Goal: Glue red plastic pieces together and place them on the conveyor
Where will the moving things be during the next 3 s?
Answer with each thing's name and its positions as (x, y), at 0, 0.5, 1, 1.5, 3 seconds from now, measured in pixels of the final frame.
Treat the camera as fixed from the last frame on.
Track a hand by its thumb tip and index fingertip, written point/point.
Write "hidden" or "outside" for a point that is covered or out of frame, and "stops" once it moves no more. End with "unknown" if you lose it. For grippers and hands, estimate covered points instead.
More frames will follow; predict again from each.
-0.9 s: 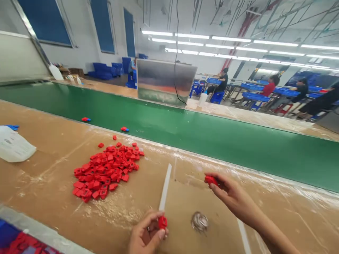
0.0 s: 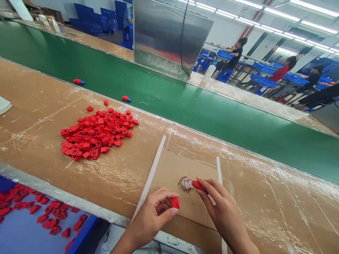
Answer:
red and blue plastic assembly: (199, 186) (196, 185) (191, 195) (182, 203) hidden
left hand: (179, 210)/(183, 197) (178, 209)/(182, 197) (176, 207)/(179, 194) (178, 207)/(181, 197) (155, 196)/(156, 186)
right hand: (200, 190)/(196, 180) (199, 189)/(195, 179) (197, 200)/(194, 187) (187, 209)/(184, 196) unknown

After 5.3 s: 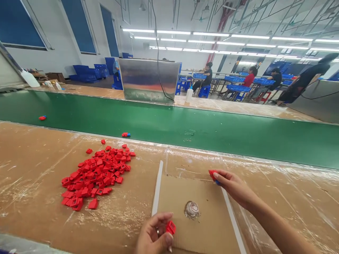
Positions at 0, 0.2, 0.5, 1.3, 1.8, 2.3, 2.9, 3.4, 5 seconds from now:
red and blue plastic assembly: (214, 176) (223, 196) (214, 208) (201, 214) (199, 210) (190, 231) (187, 234) (186, 237) hidden
small red plastic piece: hidden (178, 226) (181, 229) (180, 232) (181, 232) (182, 233) (182, 234) (182, 237) hidden
right hand: (213, 172)/(207, 174) (221, 198)/(214, 193) (212, 211)/(208, 204) (205, 215)/(202, 210) (206, 210)/(203, 203) (198, 238)/(194, 223) (193, 239)/(190, 226) (190, 242)/(187, 242) unknown

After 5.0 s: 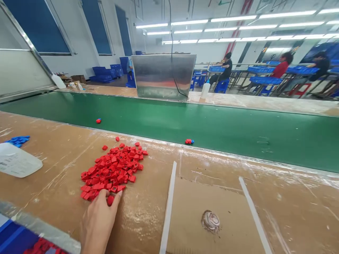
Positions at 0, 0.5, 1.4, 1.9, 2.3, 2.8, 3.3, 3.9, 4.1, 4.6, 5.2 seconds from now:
red and blue plastic assembly: (189, 142) (189, 142) (245, 197) (247, 230) (234, 234) (227, 234) (225, 235) (223, 231) (209, 250) (202, 253) outside
small red plastic piece: (110, 200) (129, 207) (179, 225) (198, 243) (185, 238) (185, 240) (185, 240) (195, 244) (198, 247) (197, 248) (198, 252)

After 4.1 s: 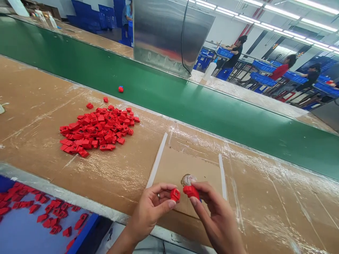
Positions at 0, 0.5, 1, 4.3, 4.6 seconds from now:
red and blue plastic assembly: (192, 193) (184, 195) (184, 200) hidden hidden
red and blue plastic assembly: (121, 90) (121, 90) (121, 90) (261, 160) (253, 192)
small red plastic piece: hidden hidden hidden (152, 188) (178, 198)
left hand: (177, 201)/(177, 189) (177, 202)/(178, 190) (179, 202)/(182, 197) (156, 197)/(158, 178) (180, 207)/(180, 191)
right hand: (195, 197)/(193, 186) (186, 200)/(184, 190) (184, 204)/(179, 198) (220, 160)/(212, 163) (226, 189)/(219, 183)

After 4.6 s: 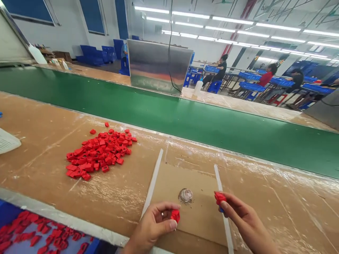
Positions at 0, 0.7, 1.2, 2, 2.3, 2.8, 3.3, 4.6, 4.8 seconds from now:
red and blue plastic assembly: (220, 200) (187, 199) (185, 203) (183, 198) (182, 211) (178, 213) (178, 215) (191, 221) (192, 220)
small red plastic piece: (175, 216) (176, 223) (176, 222) (176, 219) (176, 218) (176, 217) (177, 217) (182, 222) (182, 221)
left hand: (177, 224)/(178, 208) (180, 234)/(178, 217) (179, 233)/(178, 218) (179, 229)/(179, 215) (179, 226)/(180, 212) (180, 225)/(181, 212) (181, 225)/(182, 213) (185, 228)/(186, 216) (185, 227)/(187, 219)
right hand: (222, 203)/(216, 197) (201, 202)/(198, 195) (199, 205)/(197, 199) (201, 204)/(200, 196) (197, 219)/(195, 208) (186, 221)/(186, 211) (187, 223)/(186, 213) (191, 230)/(188, 216) (192, 229)/(191, 216)

